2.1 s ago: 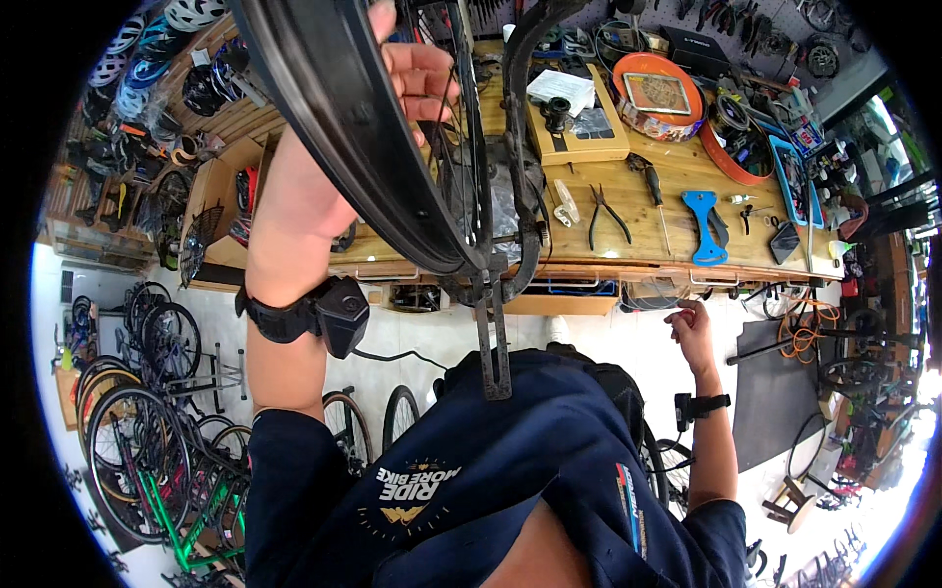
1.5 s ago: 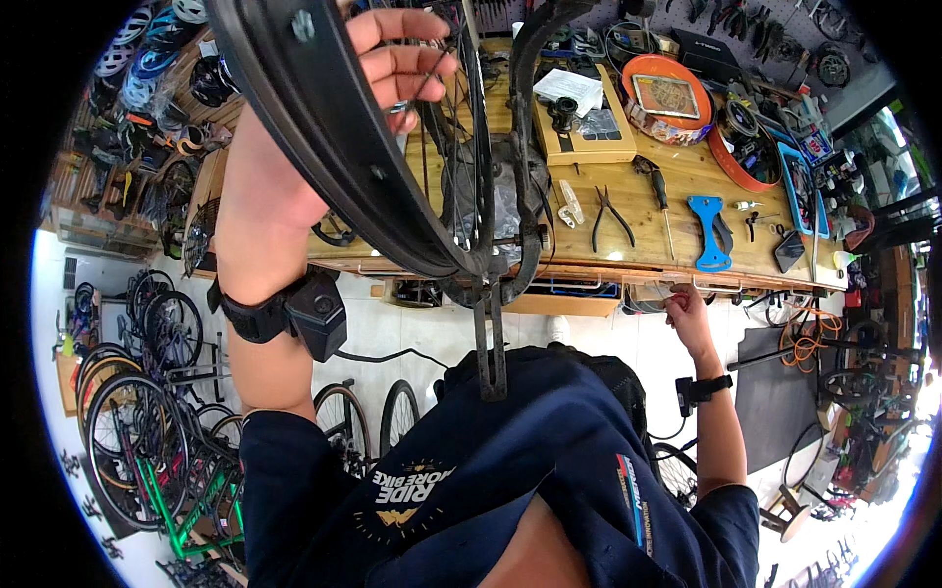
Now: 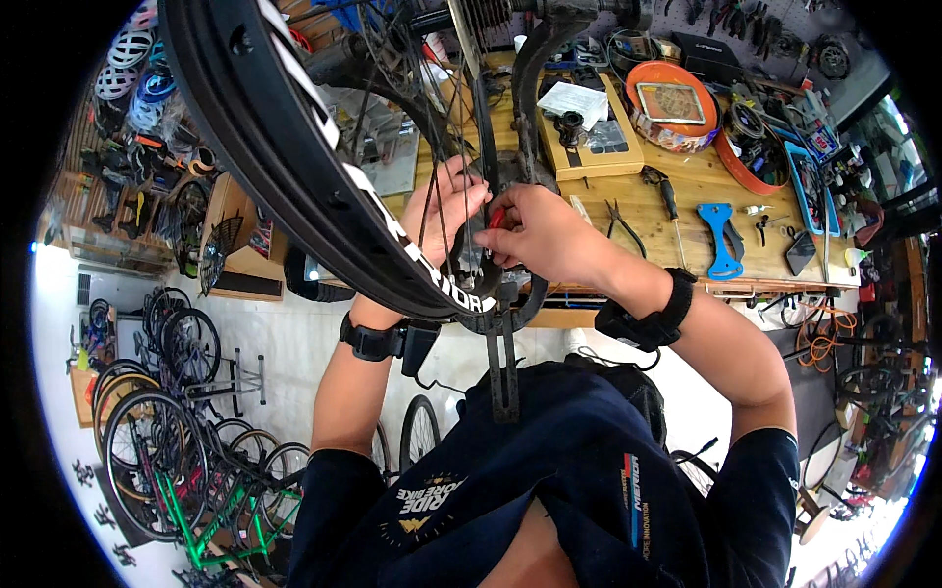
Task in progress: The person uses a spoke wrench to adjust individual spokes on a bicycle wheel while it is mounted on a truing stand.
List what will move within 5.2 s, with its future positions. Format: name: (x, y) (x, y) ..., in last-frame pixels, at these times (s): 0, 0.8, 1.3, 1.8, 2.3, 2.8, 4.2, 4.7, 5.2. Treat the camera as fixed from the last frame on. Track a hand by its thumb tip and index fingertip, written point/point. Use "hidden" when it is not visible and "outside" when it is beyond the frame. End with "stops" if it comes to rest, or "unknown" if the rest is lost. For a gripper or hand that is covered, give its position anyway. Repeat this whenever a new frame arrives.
black spoked bicycle wheel: (346, 154) (353, 151) (365, 151) (384, 148) (353, 172) (332, 172) (380, 158) (375, 152) (361, 135)
red spoke wrench: (496, 220) (489, 220) (478, 221) (489, 228) (483, 229) (478, 233) (470, 238) (474, 242) (479, 230)
left hand: (479, 182)/(471, 159) (463, 179)/(468, 159) (465, 180)/(466, 160) (466, 179)/(471, 158) (466, 185)/(467, 162) (456, 187)/(458, 169) (444, 238)/(510, 223) (476, 236)/(491, 240) (467, 222)/(483, 207)
right hand: (483, 235)/(500, 230) (474, 236)/(495, 215) (475, 230)/(495, 224) (476, 239)/(463, 224) (466, 242)/(487, 249) (480, 242)/(494, 247) (644, 260)/(646, 255) (637, 272)/(641, 269) (491, 227)/(484, 214)

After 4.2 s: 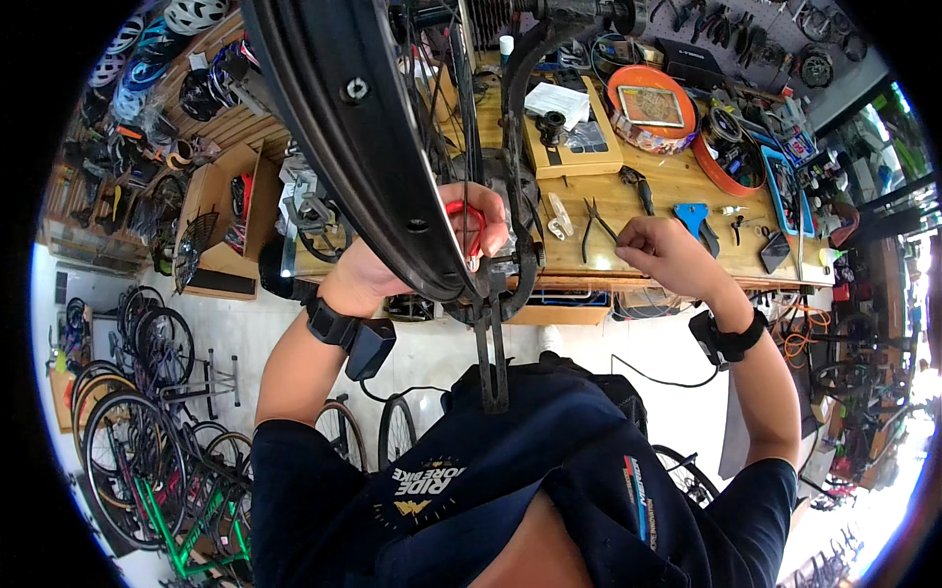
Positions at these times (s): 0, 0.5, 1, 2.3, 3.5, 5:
black spoked bicycle wheel: (380, 144) (370, 140) (352, 125) (335, 157) (348, 150) (336, 139)
red spoke wrench: (467, 226) (465, 232) (465, 223) (510, 190) (478, 219) (473, 219)
left hand: (443, 224)/(504, 213) (469, 226)/(480, 232) (455, 214)/(469, 201) (453, 171)/(458, 148) (453, 186)/(467, 195) (452, 184)/(469, 185)
right hand: (626, 254)/(627, 249) (619, 266)/(622, 263) (478, 221)/(470, 208) (523, 179)/(503, 171) (481, 218)/(473, 211) (457, 239)/(471, 229)

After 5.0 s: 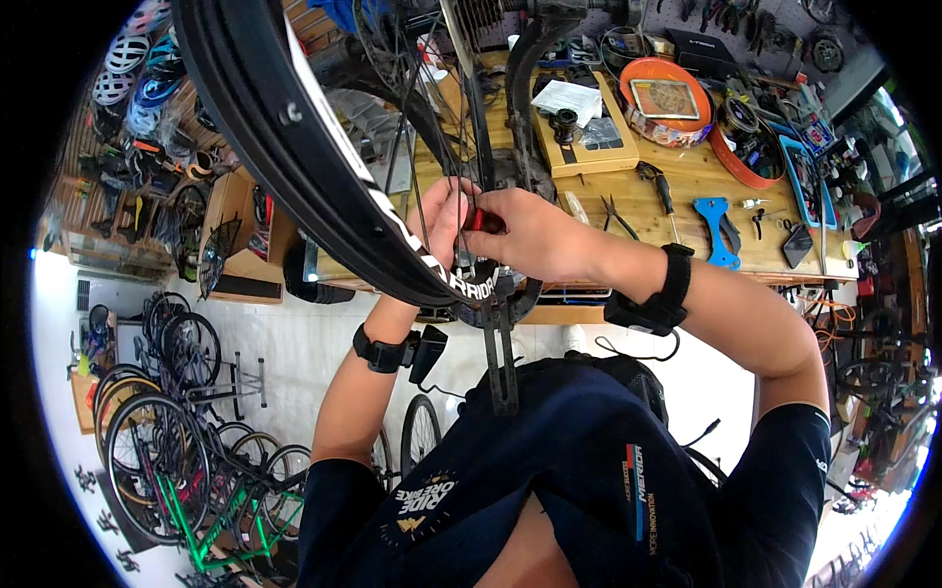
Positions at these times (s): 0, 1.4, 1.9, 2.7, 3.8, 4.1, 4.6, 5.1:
black spoked bicycle wheel: (341, 150) (381, 160) (370, 162) (350, 160) (338, 155) (334, 154) (333, 164) (349, 159)
red spoke wrench: (480, 222) (526, 182) (609, 216) (599, 233) (609, 245) (605, 247) (603, 250) (605, 256)
left hand: (457, 189)/(476, 188) (442, 194)/(470, 203) (377, 230)/(396, 140) (349, 178)/(456, 155) (419, 143)/(449, 141) (320, 81)/(435, 81) (449, 164)/(487, 176) (264, 193)/(402, 59)
right hand: (464, 243)/(480, 232) (526, 169)/(516, 166) (612, 200)/(600, 195) (602, 228)/(587, 214) (613, 240)/(598, 226) (610, 244)/(594, 230) (608, 246)/(593, 233) (609, 251)/(595, 239)

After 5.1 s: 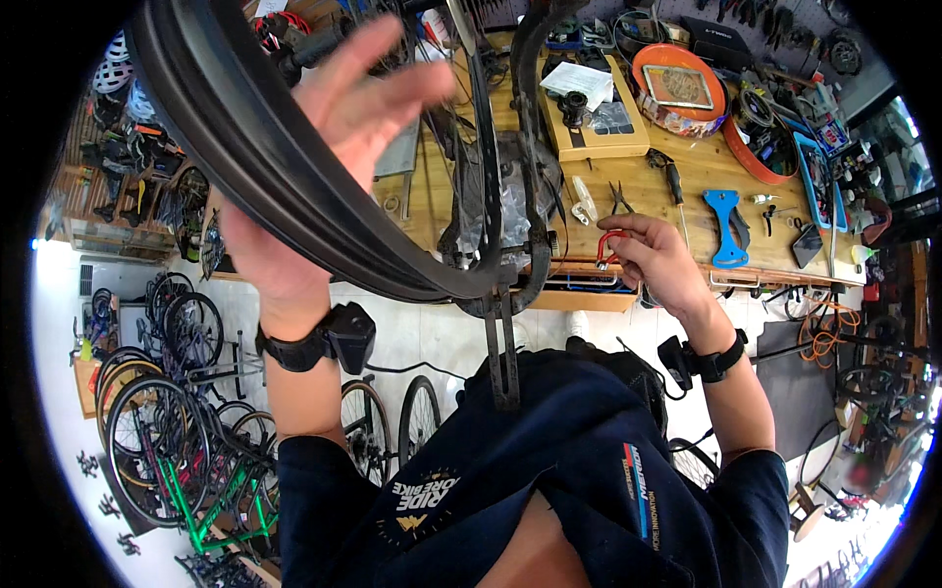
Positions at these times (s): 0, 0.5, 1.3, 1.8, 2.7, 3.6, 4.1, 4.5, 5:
black spoked bicycle wheel: (321, 147) (325, 139) (319, 145) (336, 143) (342, 147) (346, 150) (372, 146) (376, 146) (358, 153)
red spoke wrench: (609, 245) (624, 253) (613, 246) (522, 198) (488, 202) (489, 203) (484, 198) (467, 219) (457, 221)
left hand: (226, 191)/(385, 36) (358, 108)/(408, 59) (443, 154)/(463, 144) (471, 189)/(470, 159) (467, 190)/(460, 159) (467, 186)/(471, 159) (467, 183)/(472, 163) (436, 156)/(465, 179) (436, 162)/(461, 172)
right hand: (613, 241)/(600, 228) (628, 249)/(615, 236) (619, 240)/(607, 230) (523, 201)/(515, 193) (475, 220)/(470, 198) (470, 218)/(476, 204) (459, 213)/(467, 199) (468, 215)/(428, 211) (465, 220)/(439, 225)

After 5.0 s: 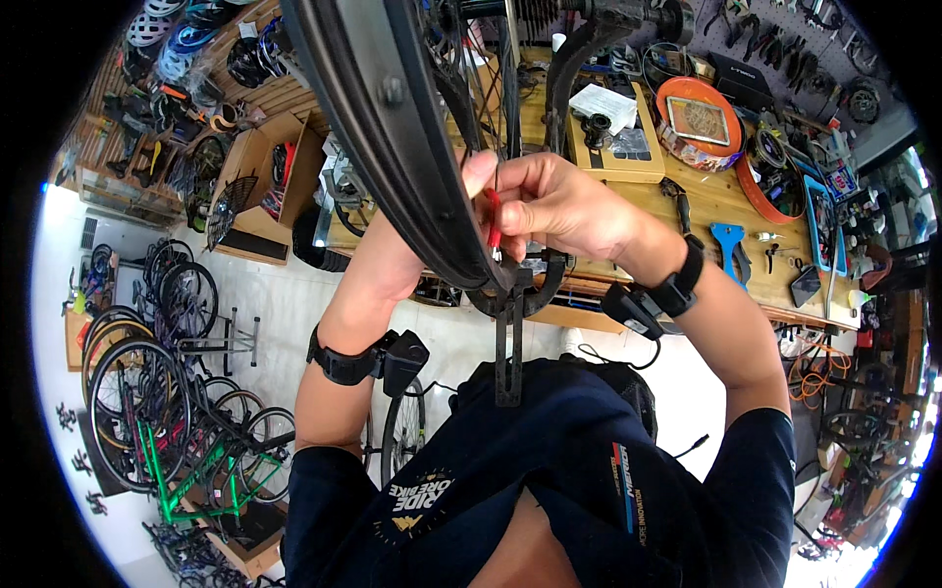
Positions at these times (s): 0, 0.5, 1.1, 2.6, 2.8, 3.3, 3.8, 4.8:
black spoked bicycle wheel: (405, 140) (412, 139) (421, 136) (391, 128) (379, 123) (385, 128) stops
red spoke wrench: (493, 218) (516, 199) (488, 205) (570, 204) (537, 208) (508, 202) (508, 210) (498, 207)
left hand: (480, 160)/(497, 174) (510, 193)/(507, 165) (441, 125)/(492, 140) (485, 154)/(494, 155) (494, 160)/(492, 153) (485, 166)/(494, 154) stops
right hand: (502, 217)/(473, 220) (499, 214)/(514, 202) (472, 166)/(447, 199) (568, 199)/(561, 197) (529, 216)/(530, 219) (496, 218)/(506, 221) (486, 226)/(503, 222) (483, 215)/(489, 197)

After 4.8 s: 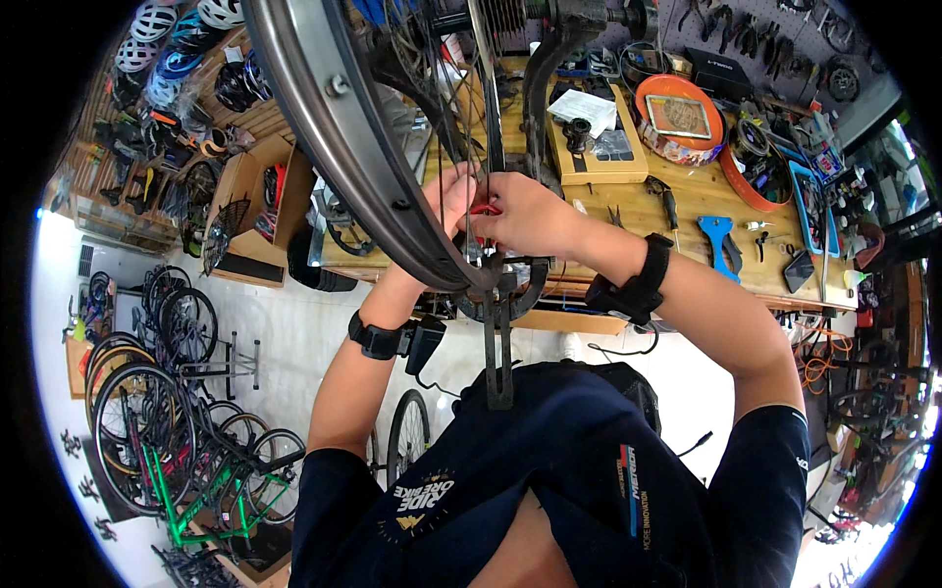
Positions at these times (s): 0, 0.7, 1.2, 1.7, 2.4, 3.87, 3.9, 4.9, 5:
black spoked bicycle wheel: (375, 144) (379, 155) (370, 161) (392, 162) (392, 156) (390, 149) (388, 147) (370, 143) (363, 142)
red spoke wrench: (483, 215) (468, 202) (468, 225) (489, 215) (460, 199) (528, 200) (527, 200) (542, 194) (538, 195)
left hand: (462, 175)/(474, 170) (424, 132)/(436, 99) (439, 136)/(464, 156) (478, 183)/(481, 170) (410, 102)/(442, 82) (443, 154)/(479, 146) (446, 155)/(480, 146) (416, 94)/(476, 158) (444, 122)/(479, 168)
right hand: (468, 223)/(474, 206) (496, 177)/(432, 187) (460, 205)/(462, 227) (469, 232)/(471, 225) (443, 160)/(451, 212) (523, 211)/(515, 198) (522, 213)/(514, 200) (535, 204)/(525, 195) (532, 205)/(522, 194)

